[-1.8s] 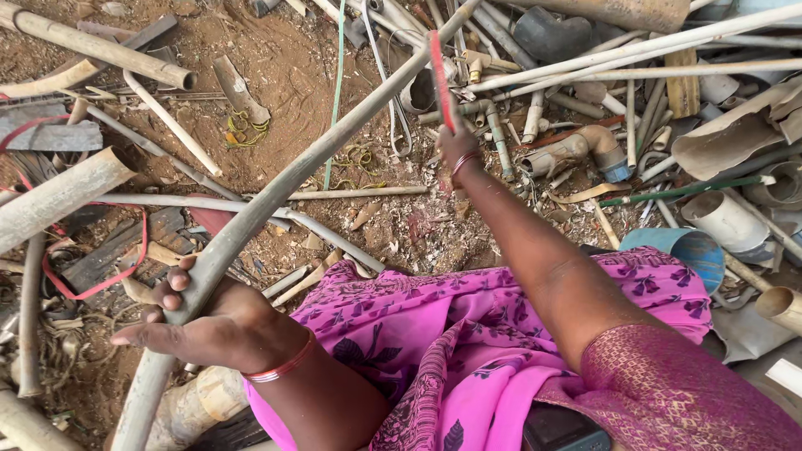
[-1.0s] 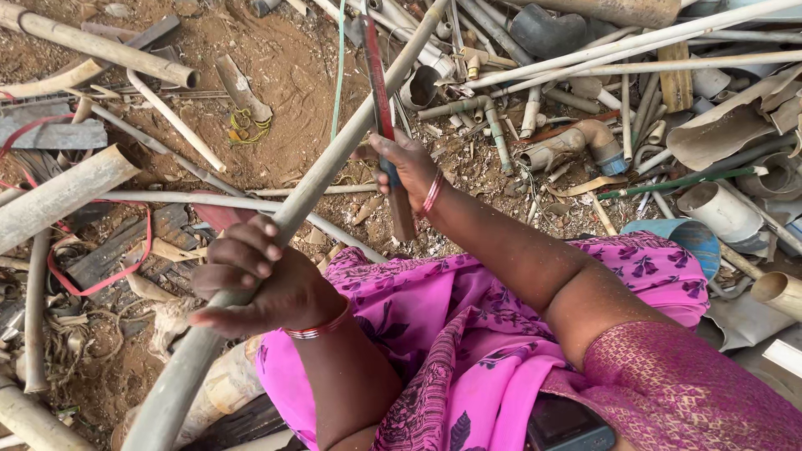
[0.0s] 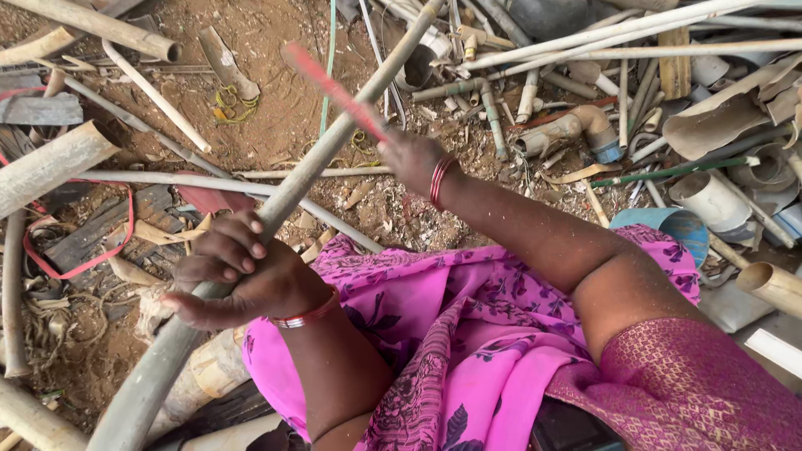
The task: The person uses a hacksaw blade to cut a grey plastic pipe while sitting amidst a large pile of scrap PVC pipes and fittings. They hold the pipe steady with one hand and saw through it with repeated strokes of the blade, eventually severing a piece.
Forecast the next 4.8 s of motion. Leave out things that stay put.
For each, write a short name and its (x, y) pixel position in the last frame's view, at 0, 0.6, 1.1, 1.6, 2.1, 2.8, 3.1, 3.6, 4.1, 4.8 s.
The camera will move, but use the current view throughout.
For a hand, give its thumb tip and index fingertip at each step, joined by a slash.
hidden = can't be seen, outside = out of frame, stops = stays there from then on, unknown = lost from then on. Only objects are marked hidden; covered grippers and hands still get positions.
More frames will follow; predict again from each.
long bent grey plastic pipe: (273, 213) (276, 221) (267, 224) (268, 246) (213, 312) (231, 303) (225, 301) (224, 293) (231, 298) (224, 294)
red hacksaw blade: (366, 119) (406, 87) (363, 130) (402, 93) (368, 133) (413, 102) (407, 96) (407, 88) (404, 90) (365, 123)
left hand: (165, 308)/(228, 277) (161, 311)/(224, 285) (155, 317)/(221, 289) (179, 334)/(245, 307) (207, 282)/(254, 265) (216, 257)/(262, 247) (212, 256)/(260, 246) (212, 257)/(258, 245) (209, 260)/(254, 246) (210, 258)/(251, 247)
right hand: (391, 149)/(388, 121) (407, 131)/(404, 98) (398, 157)/(384, 117) (414, 121)/(413, 92) (392, 144)/(374, 99) (410, 125)/(403, 75) (407, 117)/(401, 67) (402, 111)/(401, 60) (406, 113)/(397, 73) (387, 153)/(370, 102)

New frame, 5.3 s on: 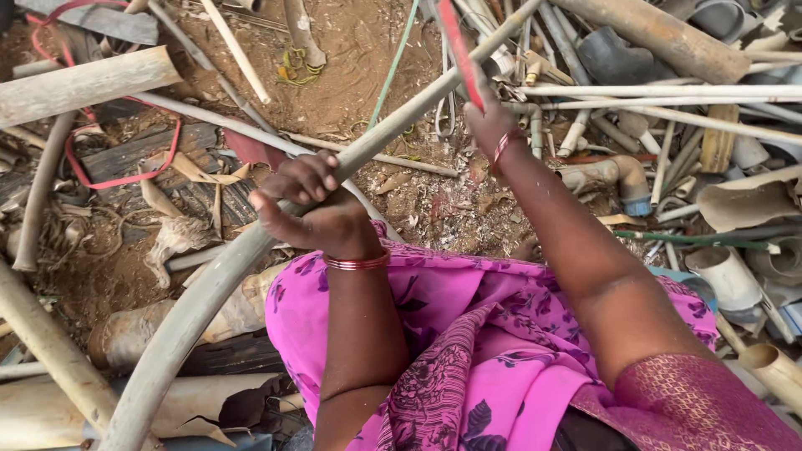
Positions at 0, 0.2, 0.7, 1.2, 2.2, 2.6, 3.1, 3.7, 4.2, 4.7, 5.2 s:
long bent grey plastic pipe: (266, 233) (272, 215) (273, 220) (297, 222) (320, 221) (342, 224) (344, 228) (330, 226) (297, 213) (324, 218) (321, 209)
red hacksaw blade: (469, 78) (428, 115) (398, 131) (440, 108) (461, 105) (480, 98) (452, 121) (449, 124) (422, 138) (459, 106) (410, 152)
left hand: (252, 199)/(297, 202) (248, 194)/(294, 193) (257, 197)/(306, 197) (292, 186)/(329, 190) (344, 184)/(368, 187) (373, 188)/(386, 193) (379, 202)/(389, 202) (359, 197)/(376, 199) (292, 172)/(329, 179) (350, 172)/(366, 175) (344, 165)/(362, 168)
right hand: (467, 106)/(479, 58) (439, 152)/(440, 107) (434, 172)/(428, 123) (450, 139)/(454, 92) (467, 139)/(472, 88) (475, 135)/(485, 90) (467, 157)/(471, 105) (458, 166)/(460, 116) (437, 166)/(441, 120) (460, 139)/(463, 111) (428, 190)/(432, 145)

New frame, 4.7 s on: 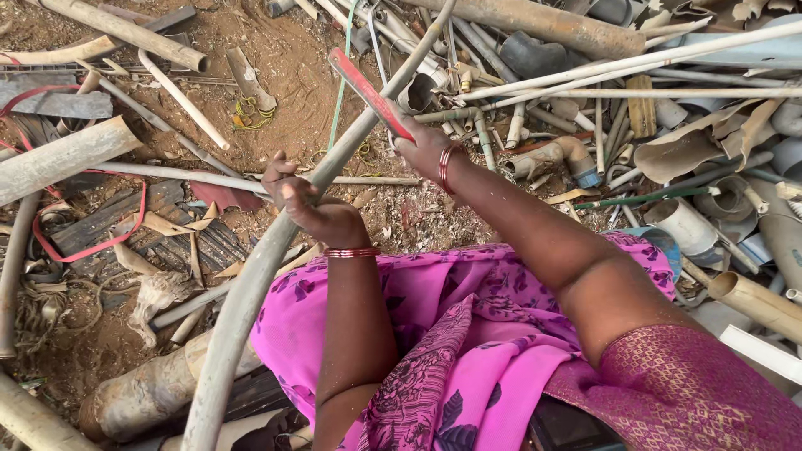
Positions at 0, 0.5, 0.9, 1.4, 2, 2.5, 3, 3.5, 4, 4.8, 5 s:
long bent grey plastic pipe: (276, 238) (272, 231) (271, 231) (278, 237) (276, 236) (278, 243) (225, 245) (246, 246) (256, 240) (316, 220) (331, 217)
red hacksaw blade: (385, 110) (342, 160) (355, 146) (396, 103) (368, 123) (392, 109) (441, 89) (482, 131) (459, 109) (461, 162) (460, 168)
left hand: (288, 189)/(307, 190) (283, 185)/(302, 185) (281, 181)/(298, 171) (289, 187)/(313, 192) (284, 194)/(307, 201) (292, 194)/(309, 201) (202, 227)/(252, 219) (58, 345)/(112, 336) (259, 211)/(305, 197) (348, 196)/(355, 214) (364, 194)/(366, 212)
right hand: (394, 140)/(390, 114) (370, 190)/(357, 148) (378, 176)/(364, 132) (401, 127)/(394, 79) (392, 158)/(382, 113) (402, 139)/(397, 96) (440, 121)/(451, 80) (474, 107)/(472, 113) (449, 114)/(438, 115) (462, 176)/(456, 169) (463, 180)/(458, 173)

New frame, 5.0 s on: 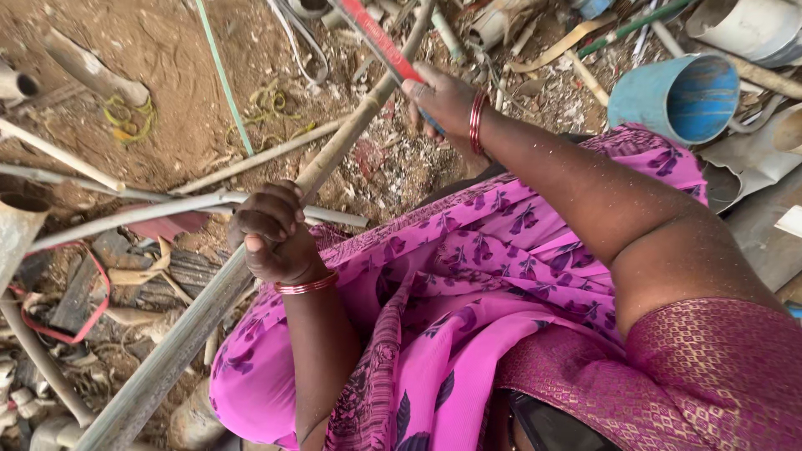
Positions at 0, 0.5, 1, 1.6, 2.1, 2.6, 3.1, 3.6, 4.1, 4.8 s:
long bent grey plastic pipe: (226, 286) (257, 283) (240, 287) (217, 286) (225, 285) (219, 283) (223, 292) (237, 285) (236, 286) (261, 285)
red hacksaw blade: (401, 65) (350, 162) (358, 136) (346, 175) (379, 106) (328, 182) (328, 165) (368, 124) (329, 179) (378, 115)
left hand: (250, 240)/(277, 237) (294, 246)/(302, 243) (261, 239)/(281, 243) (232, 236)/(257, 238) (242, 234)/(263, 241) (241, 230)/(258, 226) (236, 242)/(210, 201) (261, 238)/(219, 187) (266, 237)/(224, 184) (289, 235)/(217, 189)
right hand: (409, 86)/(403, 69) (379, 176)/(357, 137) (384, 154)/(372, 113) (374, 178)/(348, 149) (387, 136)/(374, 103) (362, 194)/(337, 152) (358, 172)/(348, 133) (370, 154)/(358, 119) (348, 180)/(330, 141) (397, 141)/(375, 100)

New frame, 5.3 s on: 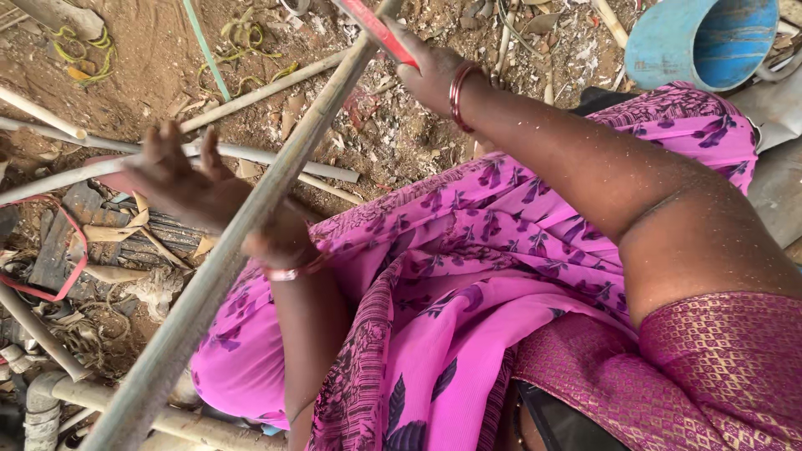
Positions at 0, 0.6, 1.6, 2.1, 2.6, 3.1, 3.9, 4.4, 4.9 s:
long bent grey plastic pipe: (223, 266) (186, 286) (212, 245) (214, 243) (218, 250) (215, 248) (201, 247) (257, 245) (270, 246)
red hacksaw blade: (396, 48) (332, 103) (382, 44) (345, 91) (382, 44) (335, 113) (345, 82) (397, 13) (346, 68)
left hand: (252, 232)/(116, 167) (136, 344)/(183, 300) (107, 362)/(160, 310) (94, 391)/(152, 332) (111, 401)/(164, 332) (105, 389)/(161, 323) (69, 374)/(142, 314) (191, 436)/(233, 347) (218, 433)/(249, 339)
right hand: (407, 69)/(394, 15) (358, 126)/(338, 88) (396, 85)/(378, 51) (388, 101)/(356, 62) (398, 70)/(380, 23) (371, 126)/(345, 83) (375, 113)/(356, 81) (409, 32)/outside (384, 94)/(357, 48)

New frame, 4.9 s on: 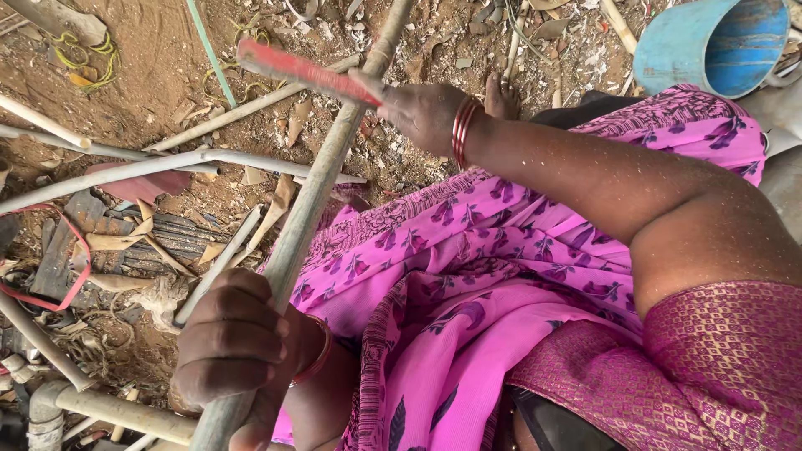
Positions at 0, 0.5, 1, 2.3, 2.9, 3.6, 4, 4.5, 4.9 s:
long bent grey plastic pipe: (281, 273) (270, 278) (205, 395) (152, 407) (163, 402) (146, 397) (174, 351) (205, 298) (239, 297)
red hacksaw blade: (348, 89) (385, 53) (378, 107) (356, 87) (390, 25) (376, 26) (356, 47) (384, 26) (372, 39)
left hand: outside/(262, 366) outside/(246, 364) (210, 418)/(248, 352) (158, 382)/(208, 320) (172, 383)/(218, 318) (159, 390)/(203, 334) (156, 399)/(205, 336) outside/(163, 381) (194, 441)/(225, 399)
right hand: (385, 112)/(358, 70) (408, 82)/(395, 38) (398, 138)/(380, 88) (387, 116)/(360, 58) (400, 59)/(377, 0) (396, 61)/(378, 7) (387, 78)/(357, 21) (407, 47)/outside (399, 71)/(392, 39)

